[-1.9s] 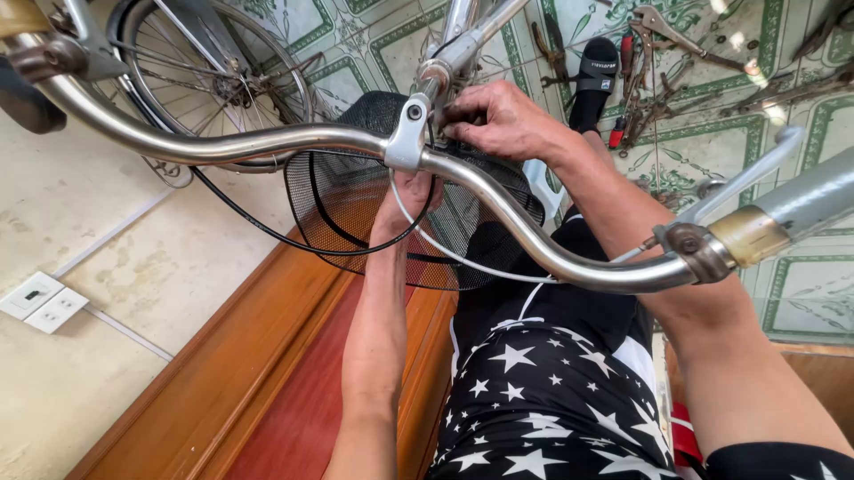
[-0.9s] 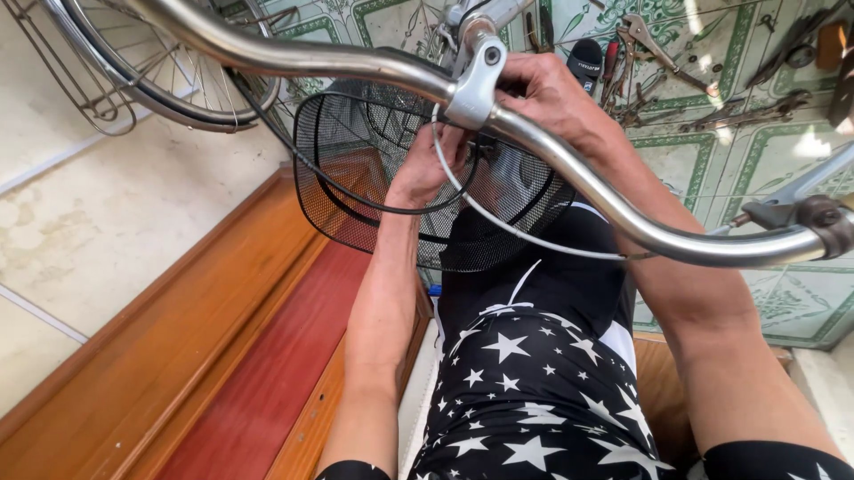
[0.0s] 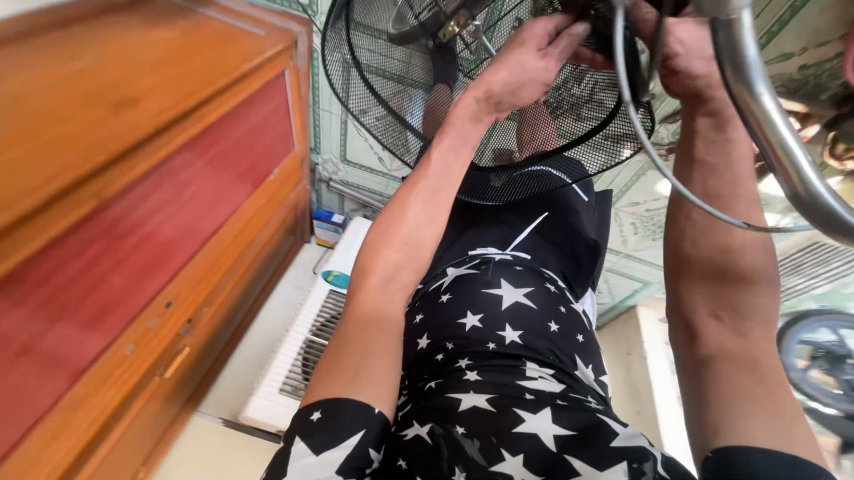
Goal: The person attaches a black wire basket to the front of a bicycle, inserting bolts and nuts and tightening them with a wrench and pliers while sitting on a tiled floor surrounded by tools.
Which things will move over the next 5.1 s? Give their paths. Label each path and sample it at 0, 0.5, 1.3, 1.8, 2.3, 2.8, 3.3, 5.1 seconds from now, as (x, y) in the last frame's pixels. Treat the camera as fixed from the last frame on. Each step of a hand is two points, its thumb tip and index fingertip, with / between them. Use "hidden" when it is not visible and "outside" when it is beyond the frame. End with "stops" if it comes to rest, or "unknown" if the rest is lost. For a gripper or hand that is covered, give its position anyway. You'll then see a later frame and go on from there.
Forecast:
black wire basket: (483, 77) (503, 86) (521, 85) (519, 84) (517, 89) (506, 89) (507, 94) hidden
left hand: (584, 29)/(598, 36) (588, 28)/(611, 19) (602, 29)/(623, 9) (603, 27)/outside (608, 31)/(617, 5) (603, 24)/(618, 2) (603, 37)/(617, 6) unknown
right hand: (631, 1)/(625, 13) outside/(661, 19) outside/(671, 11) outside outside/(678, 1) outside/(668, 9) (682, 1)/(677, 23) unknown

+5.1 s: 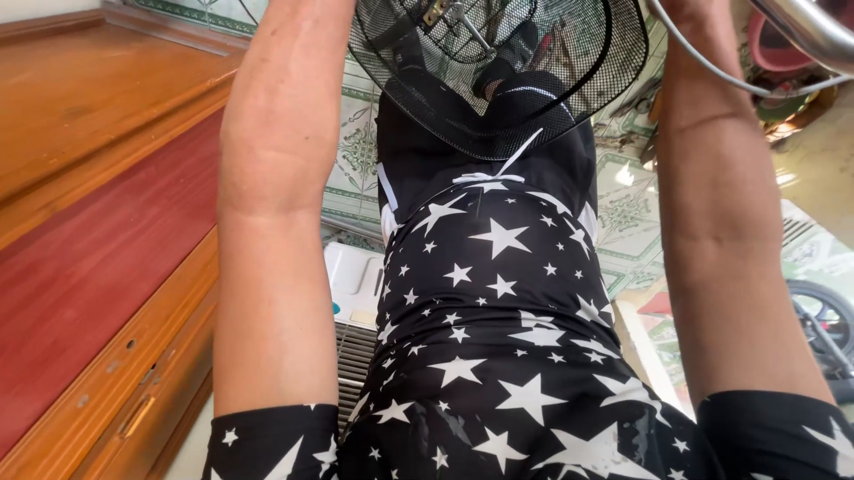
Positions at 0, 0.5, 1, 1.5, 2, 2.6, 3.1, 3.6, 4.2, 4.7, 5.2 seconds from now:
black wire basket: hidden hidden (507, 42) (498, 20) (513, 11) outside outside (485, 25) (491, 48) (495, 36) (496, 21)

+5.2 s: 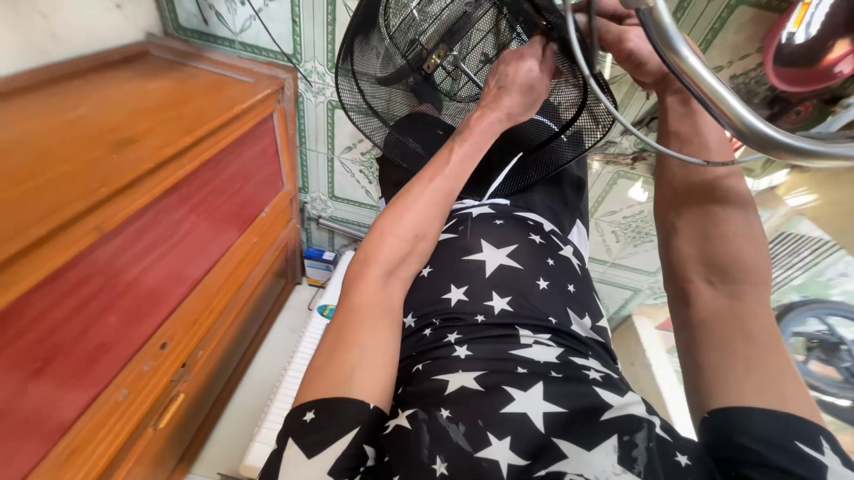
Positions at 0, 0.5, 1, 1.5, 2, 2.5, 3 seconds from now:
black wire basket: (472, 80) (476, 76) (501, 77) (457, 77) (532, 124) (506, 117) (497, 115)
left hand: (552, 53)/(553, 59) (556, 57)/(545, 62) (530, 62)/(532, 58) (480, 61)/(487, 38) outside (633, 33)/(606, 30) (611, 46)/(592, 35)
right hand: (586, 32)/(588, 41) (586, 33)/(572, 27) (592, 30)/(587, 16) (651, 141)/(656, 137) (527, 66)/(527, 53) (554, 53)/(554, 46) (551, 48)/(549, 39)

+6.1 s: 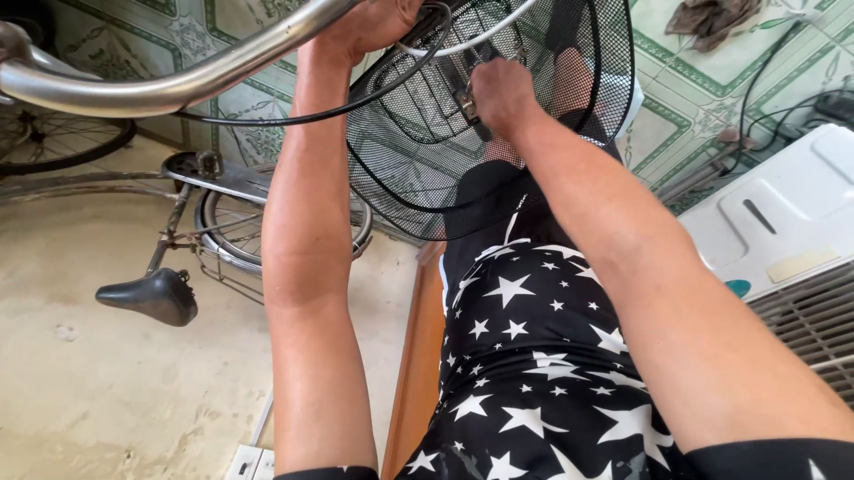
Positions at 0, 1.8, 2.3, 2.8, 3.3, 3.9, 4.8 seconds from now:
black wire basket: hidden (497, 90) (501, 93) (486, 131) stops
right hand: (483, 88)/(488, 89) (489, 27)/(476, 27) (476, 23)/(470, 13) (461, 42)/(466, 25) (460, 43)/(466, 26) (460, 43)/(464, 29) (466, 42)/(464, 36)

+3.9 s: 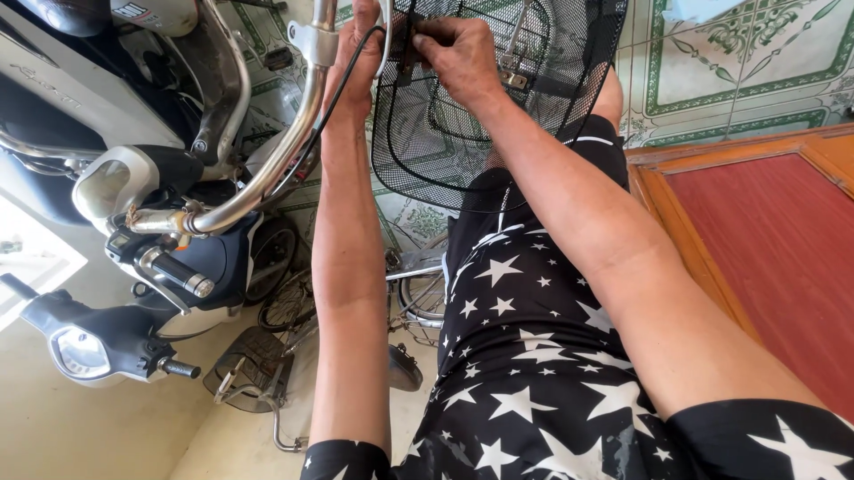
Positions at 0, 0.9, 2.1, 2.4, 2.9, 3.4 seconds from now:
right hand: (416, 36)/(415, 25) (418, 32)/(416, 30) (420, 24)/(424, 42) (419, 20)/(419, 48) (417, 28)/(418, 48) (418, 31)/(424, 40)

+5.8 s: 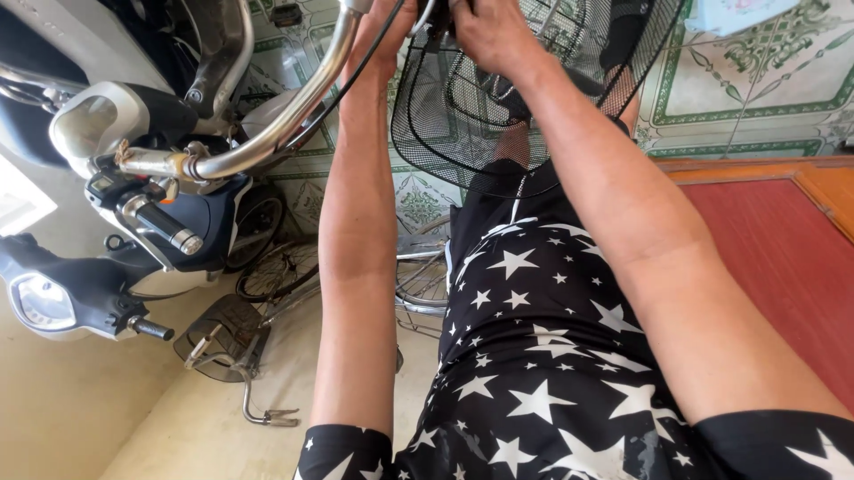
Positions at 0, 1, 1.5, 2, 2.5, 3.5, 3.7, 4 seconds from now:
left hand: outside/(415, 4) outside/(417, 0) outside outside outside outside outside outside
right hand: (455, 3)/(458, 5) outside/(460, 2) outside/(455, 6) outside outside outside/(459, 7) outside/(458, 4) outside

